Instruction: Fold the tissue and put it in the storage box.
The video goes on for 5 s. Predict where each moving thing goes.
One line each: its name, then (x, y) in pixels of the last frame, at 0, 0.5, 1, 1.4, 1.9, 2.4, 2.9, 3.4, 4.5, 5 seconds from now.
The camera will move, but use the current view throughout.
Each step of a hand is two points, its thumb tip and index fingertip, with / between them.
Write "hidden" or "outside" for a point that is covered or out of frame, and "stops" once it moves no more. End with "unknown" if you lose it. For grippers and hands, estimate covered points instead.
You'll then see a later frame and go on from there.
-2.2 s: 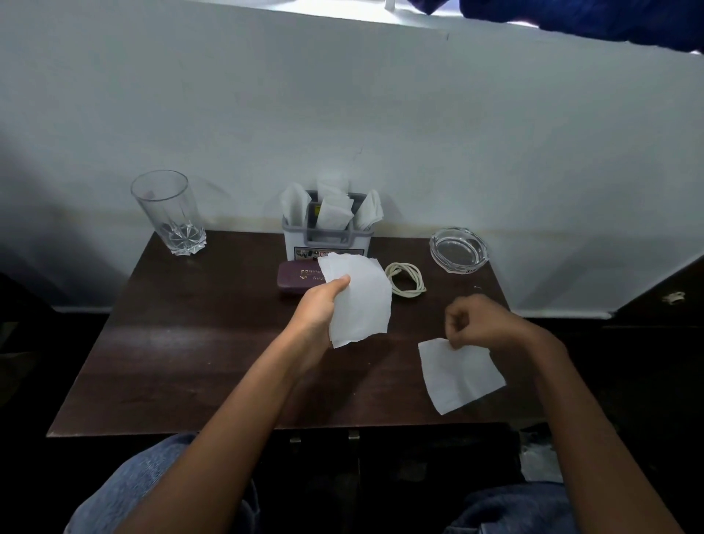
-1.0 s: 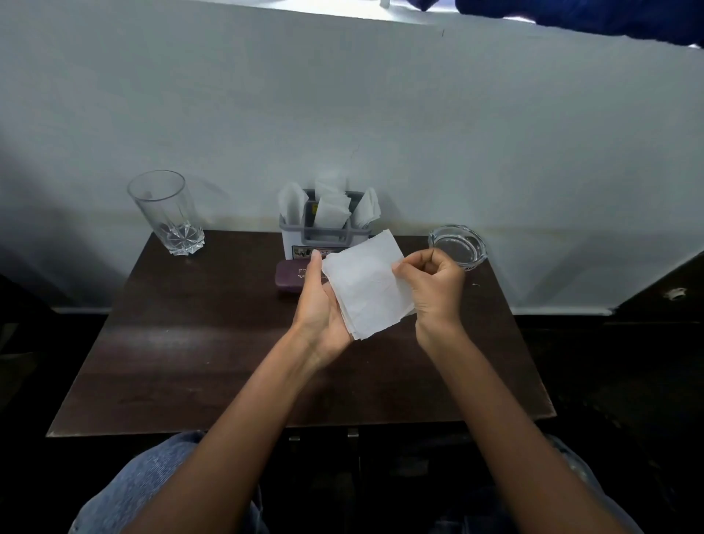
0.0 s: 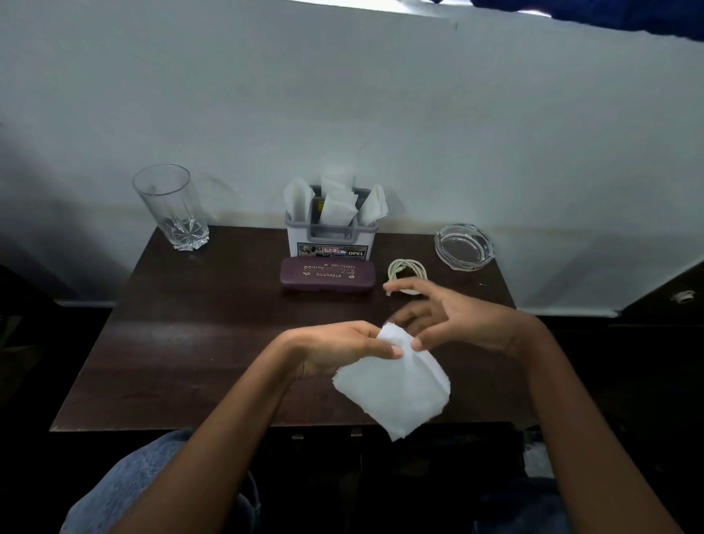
white paper tissue: (396, 384) (392, 399) (398, 298) (384, 280) (388, 287) (385, 284) (369, 270) (348, 211) (338, 225) (338, 225)
left hand: (405, 351)/(408, 364) (406, 367)/(408, 378) (380, 303)/(382, 282) (366, 288)/(366, 269) (357, 285)/(372, 278) (355, 286)/(357, 269) (341, 273)/(342, 255) (272, 265)/(278, 245) (264, 263)/(275, 247) (161, 249)/(170, 228)
right hand: (410, 350)/(379, 290) (408, 377)/(363, 318) (416, 297)/(410, 253) (413, 281)/(416, 246) (418, 278)/(414, 275) (414, 271)/(423, 260) (399, 274)/(406, 262) (375, 192)/(365, 188) (350, 207)/(340, 187) (250, 262)/(236, 259)

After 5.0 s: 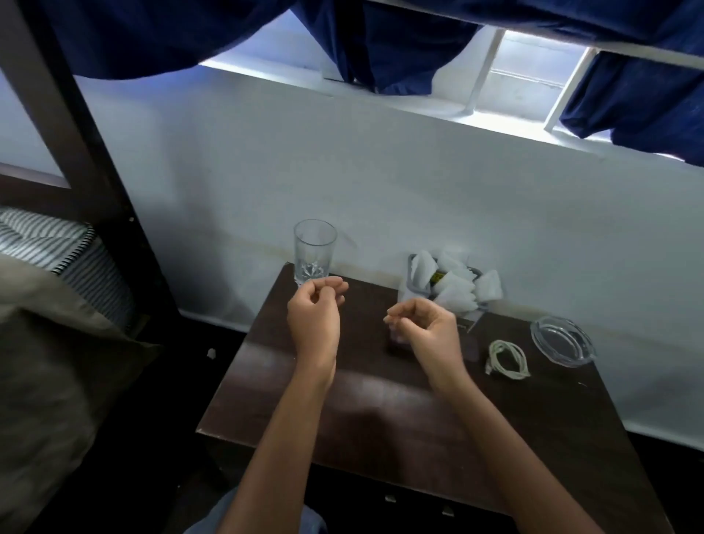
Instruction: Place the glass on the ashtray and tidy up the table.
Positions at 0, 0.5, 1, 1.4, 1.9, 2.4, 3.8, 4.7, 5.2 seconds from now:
clear drinking glass: (313, 251) (313, 251) (315, 249) (363, 278) (587, 316) (593, 317) (583, 322) (559, 314) (525, 306)
glass ashtray: (562, 341) (562, 341) (562, 341) (562, 341) (562, 341) (562, 341) (562, 341) (539, 336) (508, 328)
left hand: (327, 294)/(344, 280) (305, 292)/(320, 275) (309, 292)/(326, 276) (306, 293)/(319, 276) (415, 339)/(405, 312) (457, 355)/(458, 319) (436, 358)/(455, 331) (433, 359)/(442, 322) (433, 357)/(443, 321)
right hand: (394, 320)/(389, 317) (309, 277)/(333, 255) (304, 266)/(321, 257) (345, 286)/(372, 263) (570, 307)/(604, 315) (576, 308)/(615, 316) (518, 367)/(515, 367) (557, 345)/(552, 354) (521, 335)/(522, 343)

